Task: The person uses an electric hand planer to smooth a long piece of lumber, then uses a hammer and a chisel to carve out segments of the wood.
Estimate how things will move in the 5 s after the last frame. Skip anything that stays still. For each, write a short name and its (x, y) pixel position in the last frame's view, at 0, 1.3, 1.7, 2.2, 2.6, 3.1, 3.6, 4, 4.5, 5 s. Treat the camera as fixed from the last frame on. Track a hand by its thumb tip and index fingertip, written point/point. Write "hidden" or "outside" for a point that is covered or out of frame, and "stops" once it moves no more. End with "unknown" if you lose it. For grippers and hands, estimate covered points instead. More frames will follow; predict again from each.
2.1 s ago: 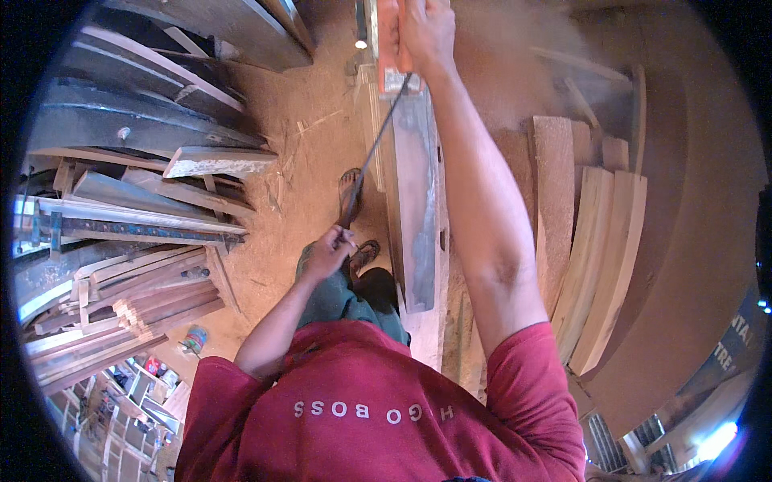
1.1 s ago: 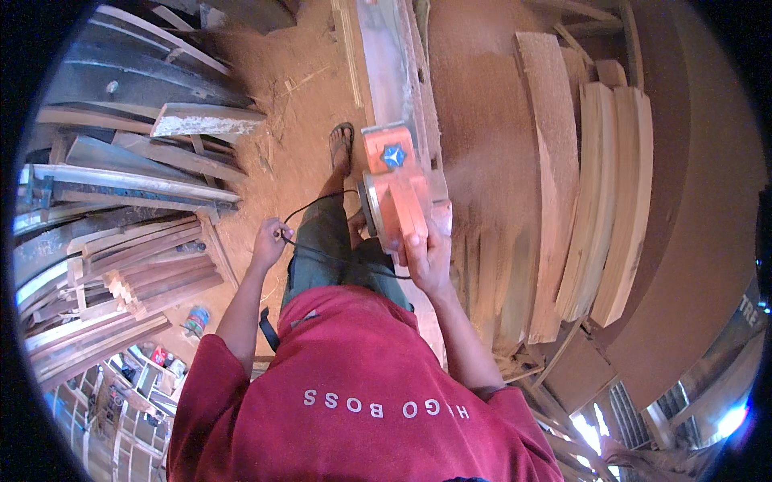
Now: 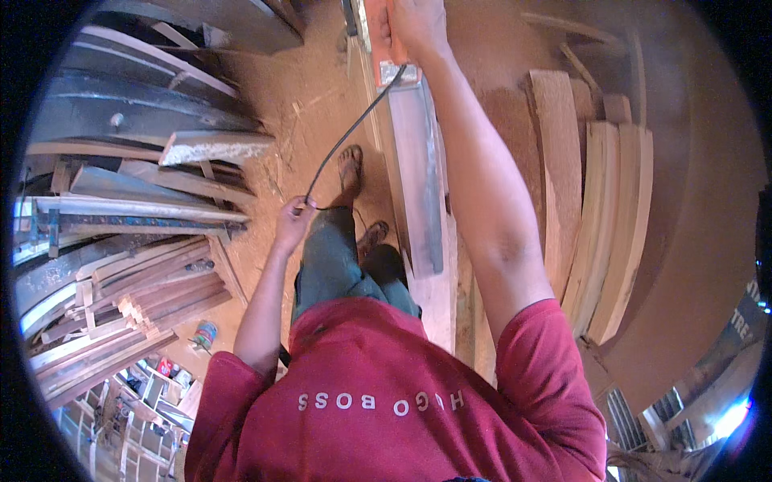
orange electric hand planer: (386, 30) (416, 73) (454, 221) (467, 350) (426, 384) (433, 365) (441, 345) (443, 361) stops
left hand: (315, 202)/(315, 201) (312, 222)/(308, 217) (328, 233)/(335, 222) (329, 152)/(328, 144) (332, 243)/(333, 232) (318, 249)/(318, 237) (329, 246)/(332, 234) (352, 250)/(346, 244) (357, 305)/(358, 291) (375, 359)/(375, 344)
right hand: outside (422, 71)/(415, 82) (457, 272)/(459, 266) (459, 374)/(462, 374) (420, 396)/(436, 385) (428, 385)/(443, 376) (438, 369)/(455, 361) (445, 384)/(454, 385) (431, 402)/(434, 412) (428, 405)/(435, 408)

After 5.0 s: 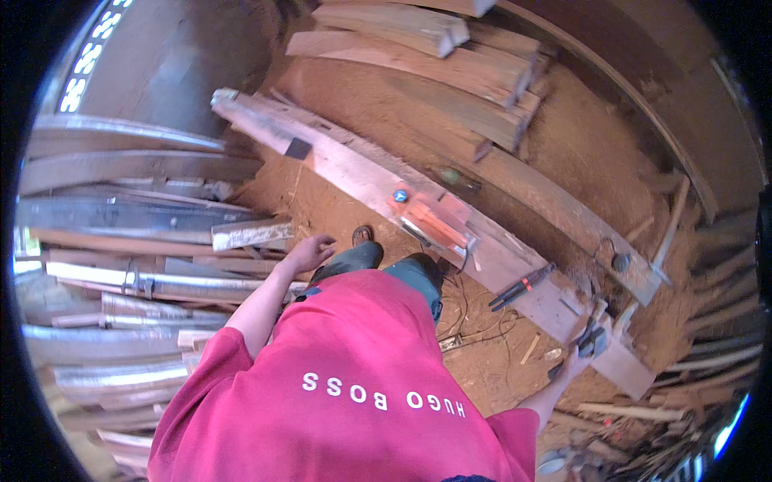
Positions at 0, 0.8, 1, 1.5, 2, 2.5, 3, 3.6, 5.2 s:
heavy square-headed hammer: (590, 343) (266, 177) (224, 172) (258, 133) (266, 126) (225, 93) (162, 73) (175, 73) (219, 97)
wooden-handled chisel: (595, 316) (241, 174) (192, 196) (183, 215) (181, 111) (202, 96) (202, 94) (206, 90) (214, 102)
left hand: (336, 251)/(334, 241) (251, 183)/(273, 178) (198, 194)/(208, 185) (202, 218)/(202, 219) (189, 102)/(190, 104) (211, 90)/(212, 93) (214, 89)/(214, 91) (215, 86)/(217, 88) (232, 107)/(230, 101)
right hand: (577, 345)/(596, 345) (284, 215)/(291, 194) (243, 199)/(251, 180) (267, 151)/(281, 139) (271, 149)/(283, 145) (224, 118)/(236, 110) (168, 82)/(173, 71) (187, 79)/(191, 69) (221, 119)/(226, 120)

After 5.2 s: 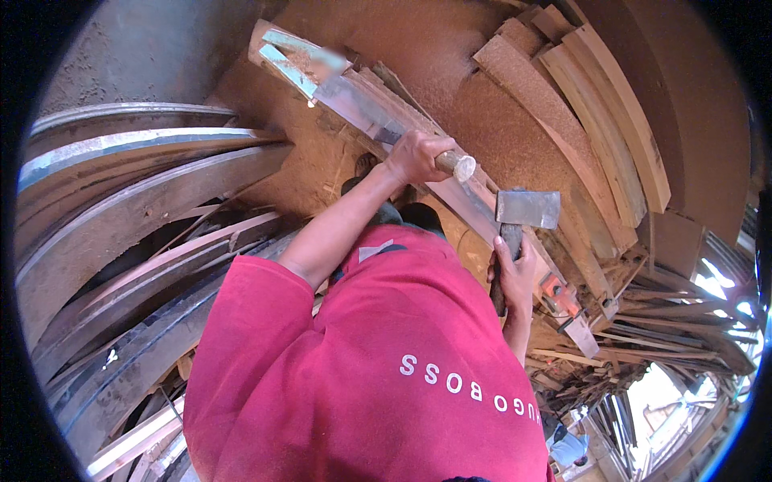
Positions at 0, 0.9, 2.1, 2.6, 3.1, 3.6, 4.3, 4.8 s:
heavy square-headed hammer: (523, 214) (530, 154) (524, 180) (511, 214) (510, 184) (464, 99) (376, 14) (355, 25)
wooden-handled chisel: (444, 160) (430, 137) (443, 145) (445, 175) (333, 73) (343, 73) (346, 74) (353, 78)
left hand: (452, 169)/(447, 154) (446, 152)/(437, 137) (455, 153)/(443, 139) (454, 173)/(453, 167) (357, 69)/(341, 62) (370, 71)/(354, 66) (369, 76)/(360, 70) (372, 74)/(364, 70)
right hand: (498, 238)/(502, 242) (501, 189)/(515, 181) (492, 204)/(506, 197) (483, 236)/(493, 234) (479, 211)/(489, 208) (450, 154)/(467, 130) (383, 68)/(400, 39) (387, 62)/(397, 36)

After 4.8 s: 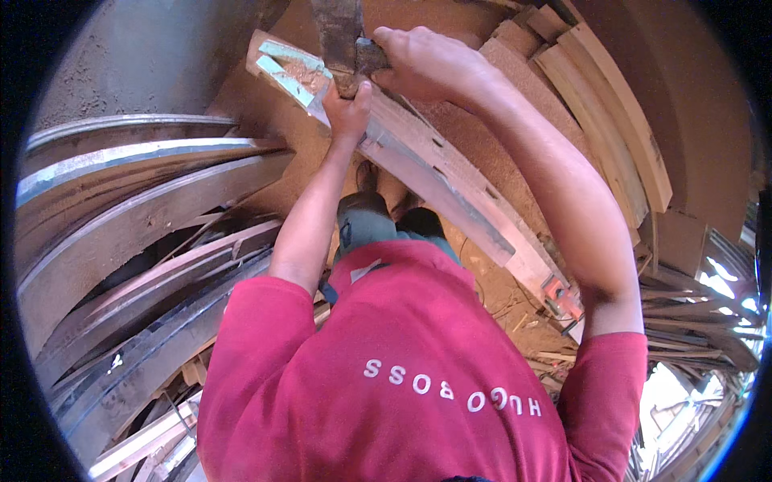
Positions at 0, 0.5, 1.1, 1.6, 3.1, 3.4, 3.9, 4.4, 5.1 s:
heavy square-headed hammer: (343, 36) (399, 55) (461, 194) (472, 206) (565, 360) (581, 352) (595, 339) stops
wooden-handled chisel: (346, 87) (344, 72) (337, 86) (405, 241) (561, 338) (575, 334) (583, 321) (589, 323) hidden
pincers with black and orange handles: hidden hidden hidden hidden (574, 319) (574, 319) (574, 319) (574, 316) (595, 293)
left hand: (364, 83)/(357, 79) (365, 78)/(362, 79) (350, 69)/(346, 71) (409, 254)/(408, 233) (575, 298)/(570, 288) (555, 277)/(548, 269) (507, 307)/(499, 298) (523, 320)/(517, 312) (398, 344)/(393, 340)
right hand: (375, 72)/(384, 45) (413, 103)/(428, 83) (454, 230)/(464, 220) (456, 245)/(468, 226) (548, 346)/(546, 348) (566, 337)/(565, 339) (577, 333)/(581, 334) (555, 322)/(562, 318) (580, 294)/(579, 291)

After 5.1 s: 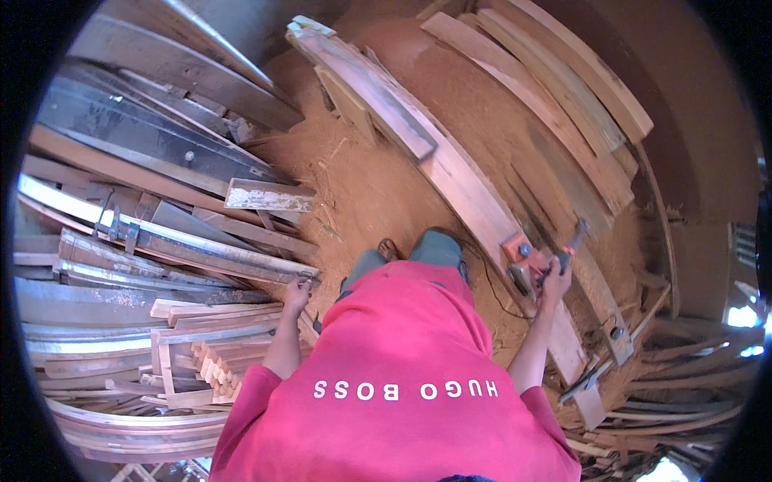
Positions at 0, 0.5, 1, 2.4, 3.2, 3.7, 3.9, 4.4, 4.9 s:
pincers with black and orange handles: (569, 249) (346, 77) (311, 41) (304, 39) (311, 45) (338, 57) (380, 32) (453, 117) (458, 188)
left hand: (306, 284)/(305, 283) (302, 292)/(302, 291) (262, 209)/(264, 211) (238, 179)/(240, 181) (244, 179)/(246, 180) (240, 166)/(242, 169) (246, 167)/(247, 169) (318, 164)/(318, 167) (438, 173)/(463, 188)
right hand: (548, 256)/(549, 256) (364, 86)/(372, 81) (322, 34)/(328, 37) (307, 40)/(313, 37) (316, 49)/(336, 45) (355, 73)/(358, 65) (386, 56)/(394, 53) (446, 153)/(450, 149) (453, 228)/(461, 214)

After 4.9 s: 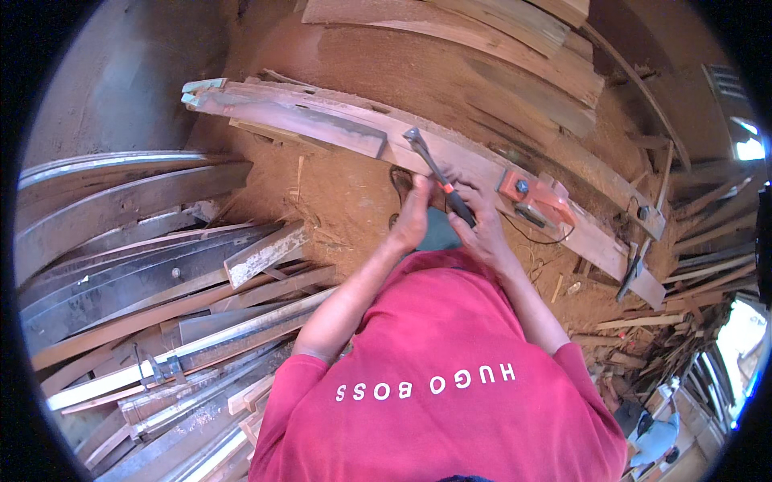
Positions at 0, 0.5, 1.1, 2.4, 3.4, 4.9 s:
orange electric hand planer: (539, 202) (539, 202) (539, 202) (518, 180) (463, 116) (294, 113)
pincers with black and orange handles: (442, 181) (596, 245) hidden hidden hidden hidden
long grey piece of lumber: (293, 122) (293, 122) (293, 122) (230, 95) (317, 124) (238, 103)
left hand: (413, 172)/(446, 165) (406, 213)/(410, 220) (368, 182)/(389, 182) (227, 130)/(250, 100) (368, 164)/(382, 144) (342, 185)/(363, 183)
right hand: (455, 217)/(457, 198) (580, 249)/(590, 249) (590, 228)/(601, 226) (556, 187)/(556, 180) (507, 108)/(507, 127) (292, 105)/(309, 117)

